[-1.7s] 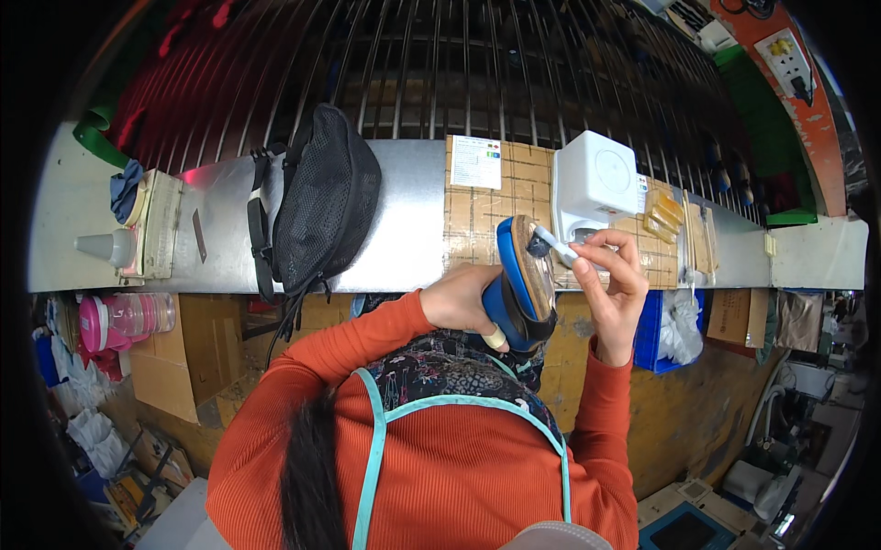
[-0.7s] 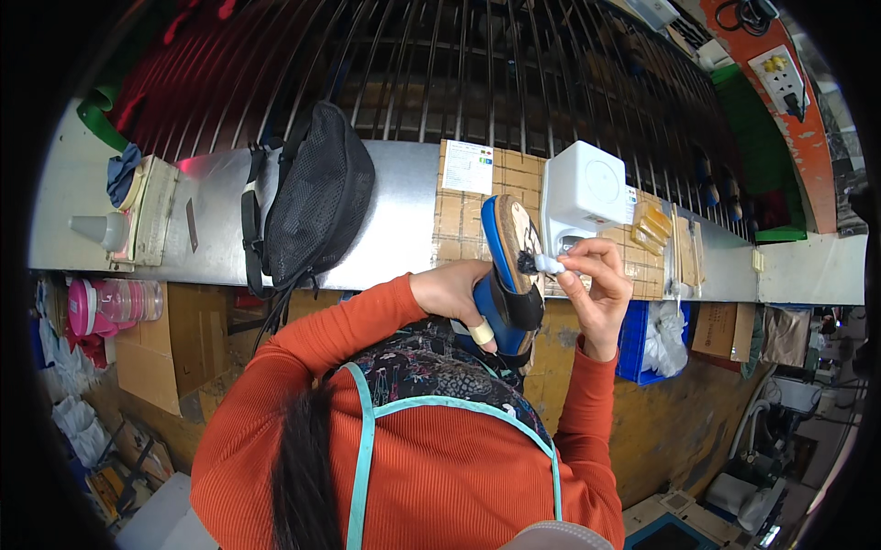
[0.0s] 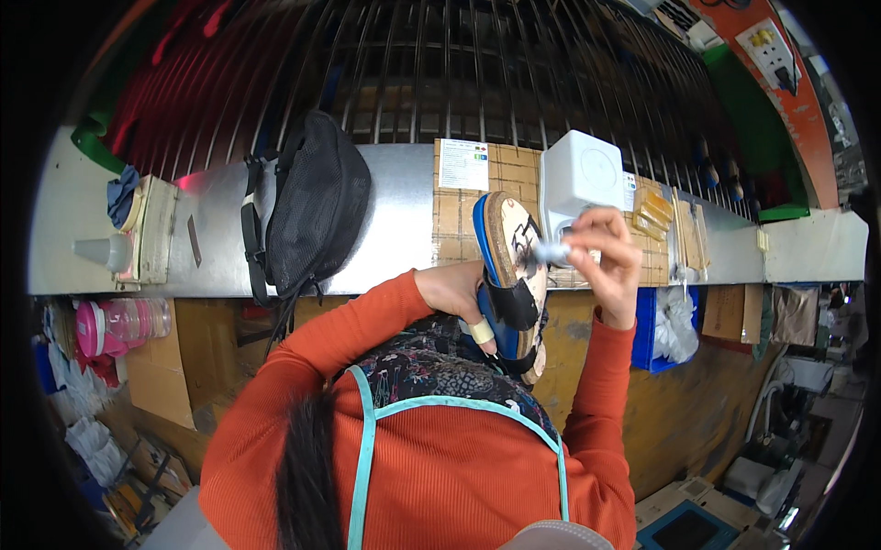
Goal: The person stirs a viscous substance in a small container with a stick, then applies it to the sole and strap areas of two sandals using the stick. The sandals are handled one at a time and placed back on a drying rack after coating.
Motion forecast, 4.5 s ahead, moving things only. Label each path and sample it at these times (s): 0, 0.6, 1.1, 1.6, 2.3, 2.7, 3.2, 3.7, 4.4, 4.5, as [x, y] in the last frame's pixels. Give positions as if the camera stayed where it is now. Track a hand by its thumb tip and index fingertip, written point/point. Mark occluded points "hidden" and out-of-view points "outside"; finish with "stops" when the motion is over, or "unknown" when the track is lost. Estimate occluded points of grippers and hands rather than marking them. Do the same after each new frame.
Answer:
white glue brush with black bristles: [553, 253] [524, 257] [593, 271] [582, 247] [568, 238] [526, 215] [524, 182] [529, 202] [527, 236] [524, 241]
black-strapped cork sandal on blue last: [512, 282] [489, 279] [447, 198] [400, 199] [487, 231] [485, 237] [480, 232] stops
left hand: [491, 353]/[529, 308] [493, 292]/[513, 255] [386, 227]/[455, 135] [347, 142]/[459, 160] [461, 180]/[502, 191] [472, 213]/[491, 222] [467, 215]/[482, 209] [470, 199]/[487, 212] [463, 163]/[507, 180] [464, 165]/[505, 182]
right hand: [563, 249]/[565, 232] [544, 265]/[550, 248] [598, 287]/[601, 281] [597, 260]/[597, 257] [582, 260]/[590, 249] [541, 241]/[549, 221] [542, 210]/[547, 188] [548, 218]/[552, 202] [542, 256]/[544, 240] [540, 258]/[542, 242]

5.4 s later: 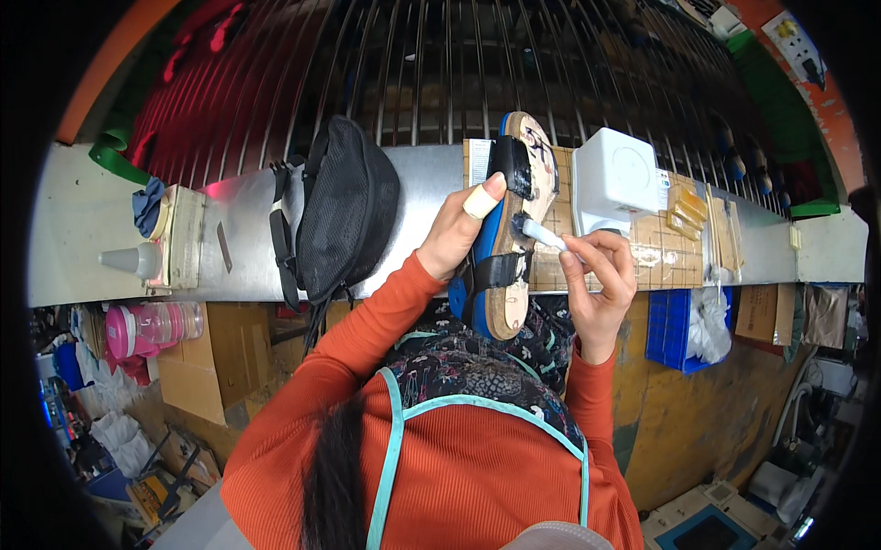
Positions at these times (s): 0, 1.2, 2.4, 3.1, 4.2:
white glue brush with black bristles: [545, 236] [570, 218] [522, 272] [513, 279] [522, 257]
black-strapped cork sandal on blue last: [508, 228] [517, 208] [487, 194] [503, 235] [501, 206]
left hand: [490, 175]/[521, 200] [499, 146]/[535, 159] [466, 139]/[494, 150] [487, 172]/[530, 185] [463, 145]/[522, 160]
right hand: [561, 254]/[567, 237] [575, 250]/[581, 231] [545, 284]/[546, 270] [540, 273]/[529, 260] [538, 285]/[544, 270]

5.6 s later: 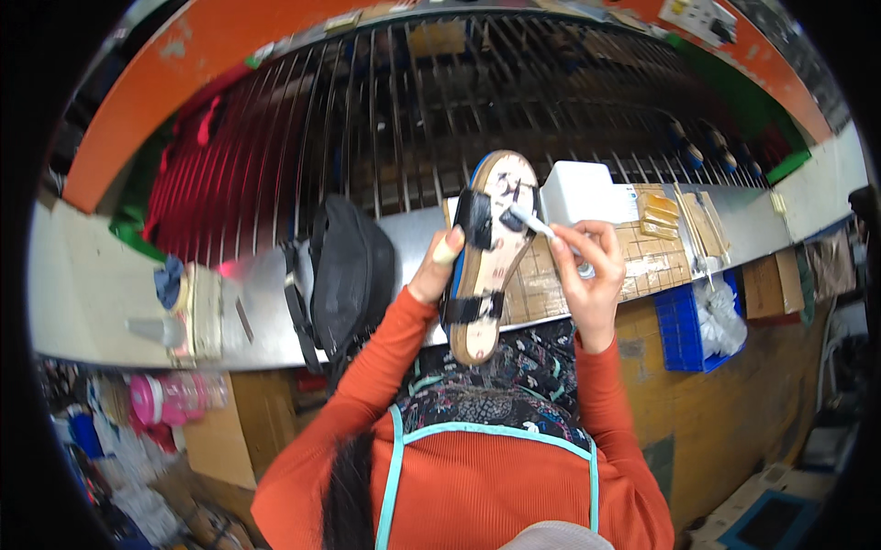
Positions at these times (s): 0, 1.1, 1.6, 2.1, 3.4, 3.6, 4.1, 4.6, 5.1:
white glue brush with black bristles: [535, 224] hidden [649, 148] [655, 127] [759, 227] [694, 294] [601, 272] [592, 261] [608, 274]
black-strapped cork sandal on blue last: [486, 256] [580, 172] [603, 142] [569, 139] stops
black-strapped cork sandal on blue last: [686, 147] [686, 147] [686, 147] [686, 147] [663, 211] [560, 297] [455, 281] [435, 214] [448, 258]
left hand: [451, 225]/[499, 232] [452, 231]/[513, 231] [435, 268]/[476, 270] [416, 269]/[461, 274] [494, 288]/[537, 296] [530, 333]/[562, 291] [459, 330]/[471, 234] [476, 263]/[419, 153] [477, 271]/[448, 186]
right hand: [551, 246]/[554, 231] [647, 211]/[637, 201] [612, 146]/[635, 151] [640, 149]/[657, 144] [705, 238]/[730, 235] [614, 339]/[660, 306] [615, 283]/[616, 276] [610, 269]/[609, 265] [617, 277]/[613, 287]

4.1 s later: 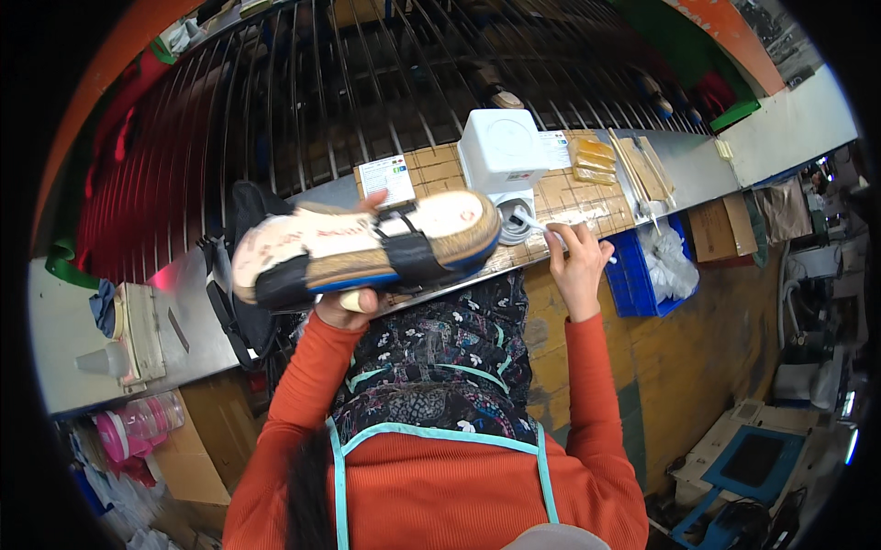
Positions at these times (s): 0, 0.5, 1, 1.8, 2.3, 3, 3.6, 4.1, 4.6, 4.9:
white glue brush with black bristles: [534, 224] [523, 213] [543, 226] [454, 204] [466, 143] [449, 173] [457, 183] [446, 194] [448, 198] [444, 222]
black-strapped cork sandal on blue last: [366, 253] [327, 181] [356, 229] [412, 236] [409, 237] [400, 235] [404, 238] [398, 237] stops
left hand: [370, 308]/[380, 199] [370, 230]/[306, 118] [386, 238]/[348, 150] [400, 213]/[385, 184] [394, 218]/[387, 191] [387, 218]/[382, 189] [393, 221]/[392, 192] [388, 216]/[387, 189] [384, 216]/[379, 188] [383, 197]/[365, 169]
right hand: [551, 234]/[551, 228] [545, 220]/[543, 216] [553, 228]/[550, 239] [467, 225]/[469, 205] [482, 171]/[488, 152] [475, 187]/[475, 167] [481, 195]/[481, 176] [480, 201]/[473, 184] [474, 196]/[470, 179] [469, 212]/[465, 194]

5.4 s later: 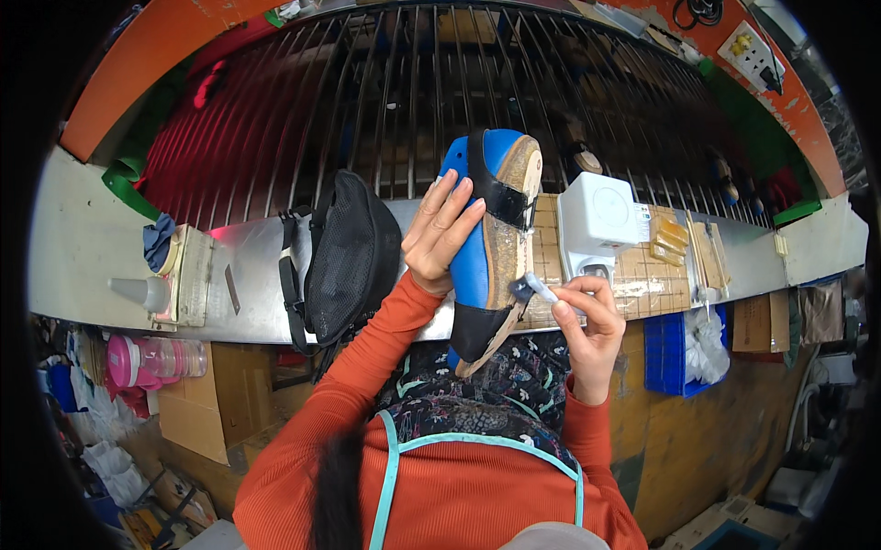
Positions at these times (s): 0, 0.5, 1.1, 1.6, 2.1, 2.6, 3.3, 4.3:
white glue brush with black bristles: [542, 290] [537, 250] [541, 245] [536, 254] [531, 267] [525, 288] [528, 288] [548, 264]
black-strapped cork sandal on blue last: [493, 250] [489, 256] [491, 258] [492, 261] [483, 255] [479, 249] [482, 236] [483, 237]
left hand: [484, 222]/[483, 198] [481, 232]/[494, 214] unknown
right hand: [553, 304]/[556, 289] [553, 277]/[560, 261] [561, 275]/[570, 257] [558, 273]/[563, 256] [553, 282]/[555, 265] [543, 301]/[547, 285] [555, 299]/[558, 282] [560, 284]/[563, 270]

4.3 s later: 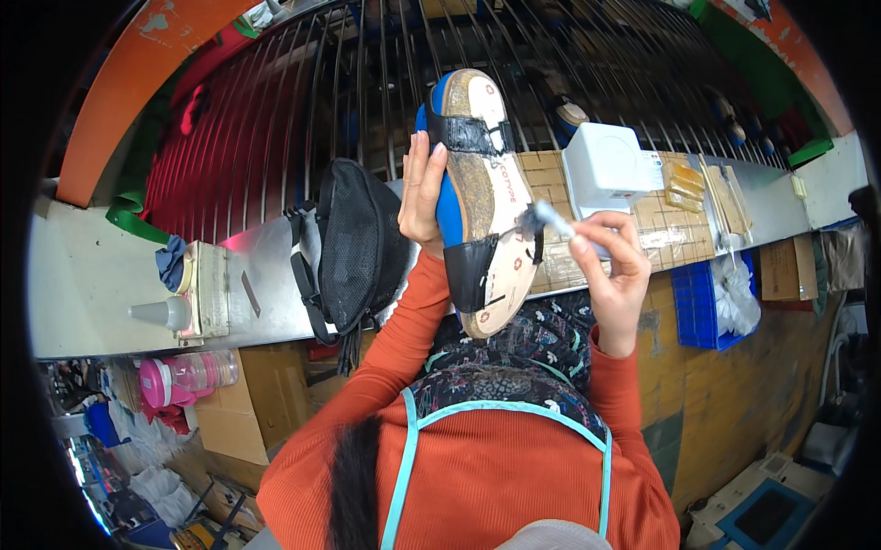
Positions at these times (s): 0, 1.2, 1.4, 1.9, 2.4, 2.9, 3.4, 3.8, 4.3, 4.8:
white glue brush with black bristles: [556, 221] [540, 239] [541, 247] [542, 259] [533, 257] [522, 238] [529, 249] [540, 240] [543, 222] [548, 234]
black-strapped cork sandal on blue last: [485, 202] [483, 198] [484, 188] [491, 180] [481, 191] [469, 196] [489, 199] [515, 217] [534, 218] [541, 245]
left hand: [492, 180]/[434, 144] [467, 175]/[454, 142] [466, 165]/[456, 132] [466, 157]/[461, 118] [461, 174]/[444, 134] [449, 187]/[435, 146] [469, 191]/[454, 149] [499, 206]/[489, 169] [521, 265]/[518, 219] [529, 316]/[549, 271]
right hand: [571, 241]/[573, 226] [557, 253]/[564, 235] [554, 262]/[558, 244] [557, 270]/[563, 252] [547, 272]/[547, 257] [538, 259]/[541, 240] [536, 261]/[540, 244] [546, 251]/[548, 235] [553, 229]/[551, 211] [557, 239]/[555, 221]

